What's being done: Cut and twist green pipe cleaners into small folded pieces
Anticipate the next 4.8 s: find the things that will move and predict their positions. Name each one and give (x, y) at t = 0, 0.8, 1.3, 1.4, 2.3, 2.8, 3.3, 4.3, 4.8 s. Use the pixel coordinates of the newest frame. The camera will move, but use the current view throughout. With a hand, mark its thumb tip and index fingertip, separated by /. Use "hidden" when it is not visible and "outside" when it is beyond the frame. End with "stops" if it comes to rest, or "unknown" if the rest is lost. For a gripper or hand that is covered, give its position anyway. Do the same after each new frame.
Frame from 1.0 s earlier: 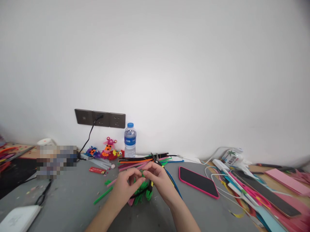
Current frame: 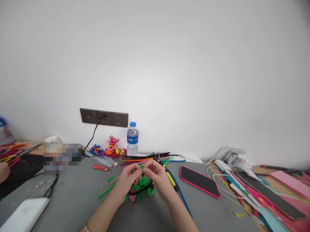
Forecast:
small folded green pipe cleaner piece: (142, 168) (136, 163) (136, 163) (136, 162) (139, 165) (140, 167) (139, 168) (141, 172) (141, 171)
left hand: (145, 168)/(140, 175) (139, 164)/(135, 173) (138, 163)/(135, 170) (138, 163)/(135, 170) (138, 164)/(139, 162) (138, 165)/(138, 163) (138, 165)/(138, 163) (144, 172)/(137, 173) (144, 173)/(138, 175)
right hand: (143, 168)/(145, 169) (139, 173)/(141, 178) (142, 170)/(139, 173) (141, 171)/(139, 174) (143, 168)/(144, 170) (144, 168)/(145, 170) (142, 169)/(143, 171) stops

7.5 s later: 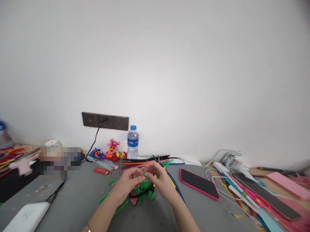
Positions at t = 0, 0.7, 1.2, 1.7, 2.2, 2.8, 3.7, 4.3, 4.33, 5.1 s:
left hand: (146, 175)/(143, 177) (144, 175)/(147, 180) (145, 175)/(147, 181) (147, 177)/(149, 188) (142, 174)/(145, 182) (141, 173)/(144, 172) (142, 172)/(143, 174) (141, 173)/(142, 176) stops
right hand: (145, 172)/(144, 170) (145, 170)/(146, 174) (146, 172)/(146, 174) (149, 174)/(148, 178) (148, 171)/(149, 174) (146, 172)/(145, 175) (147, 172)/(145, 173) (145, 172)/(146, 178) stops

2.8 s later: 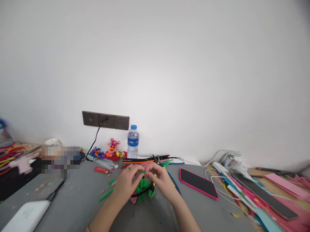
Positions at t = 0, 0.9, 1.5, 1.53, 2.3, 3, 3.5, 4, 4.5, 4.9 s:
small folded green pipe cleaner piece: (143, 172) (144, 171) (144, 171) (144, 171) (144, 171) (118, 158) (117, 157) (121, 159) (122, 156) (118, 153)
short green pipe cleaner: hidden hidden hidden hidden hidden (116, 201) (116, 201) (115, 195) (114, 193) (128, 180)
left hand: (142, 173)/(145, 171) (142, 172)/(144, 173) (141, 172)/(143, 175) (141, 172)/(143, 175) (140, 172)/(143, 177) (120, 153)/(119, 158) (118, 153)/(116, 154) (122, 156)/(122, 153) (125, 157)/(123, 153) (122, 154)/(120, 154)
right hand: (146, 171)/(146, 174) (147, 171)/(146, 172) (146, 171)/(146, 177) (146, 171)/(146, 178) (146, 171)/(148, 178) (132, 188)/(129, 191) (122, 204)/(120, 208) (123, 197)/(117, 202) (125, 200)/(115, 202) (132, 185)/(121, 181)

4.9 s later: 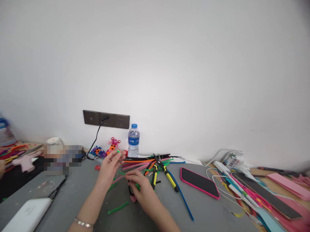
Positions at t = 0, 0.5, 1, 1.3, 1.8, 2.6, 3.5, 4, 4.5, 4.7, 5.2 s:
small folded green pipe cleaner piece: (119, 152) (127, 157) (138, 168) (137, 167) (137, 166) (137, 165) (138, 166) (138, 168) (138, 168) stops
short green pipe cleaner: (129, 179) (136, 170) (141, 168) (141, 172) stops
left hand: (122, 153)/(120, 153) (129, 158)/(127, 154) (140, 169)/(138, 168) (141, 169)/(139, 167) (139, 167)/(138, 166) (139, 166)/(137, 164) (139, 167)/(138, 166) (138, 167)/(138, 166) (138, 165)/(137, 166) (138, 165)/(137, 167) (138, 165)/(134, 165)
right hand: (132, 183)/(122, 179) (144, 167)/(141, 167) (146, 165)/(148, 165) (142, 168)/(144, 167) (141, 169)/(141, 170) (140, 171)/(140, 170) (139, 171)/(141, 172) (139, 171)/(141, 172) (138, 172)/(141, 173) stops

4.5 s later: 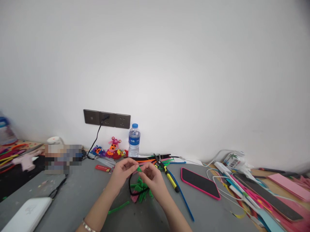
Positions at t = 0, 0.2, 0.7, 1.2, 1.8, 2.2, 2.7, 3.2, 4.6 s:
small folded green pipe cleaner piece: (138, 168) (137, 169) (138, 170) (137, 171) (137, 173) (137, 174) (136, 175) (124, 179) hidden
left hand: (138, 165)/(138, 166) (139, 165)/(138, 167) (139, 165)/(135, 165) (139, 165)/(133, 166) (139, 167)/(131, 169) (139, 168)/(129, 171) (140, 170)/(129, 171) (129, 172)/(126, 173) (122, 169)/(123, 170)
right hand: (138, 172)/(142, 172) (139, 172)/(142, 174) (138, 173)/(141, 174) (139, 174)/(140, 176) (139, 174)/(140, 179) (140, 174)/(137, 180) (140, 175)/(138, 183) (144, 174)/(143, 177) (143, 175)/(142, 178)

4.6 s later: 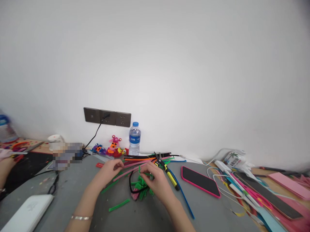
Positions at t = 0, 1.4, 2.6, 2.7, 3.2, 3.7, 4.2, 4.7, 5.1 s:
short green pipe cleaner: (139, 171) (142, 167) (146, 170) (147, 168) stops
left hand: (122, 167)/(124, 169) (142, 165)/(140, 170) (147, 175)/(144, 180) (147, 174)/(144, 178) (148, 175)/(147, 178) (145, 172)/(146, 180) (144, 172)/(145, 178) (144, 170)/(145, 178) (142, 169)/(143, 174)
right hand: (144, 174)/(142, 176) (145, 169)/(144, 168) (147, 168)/(147, 168) (147, 167)/(148, 167) stops

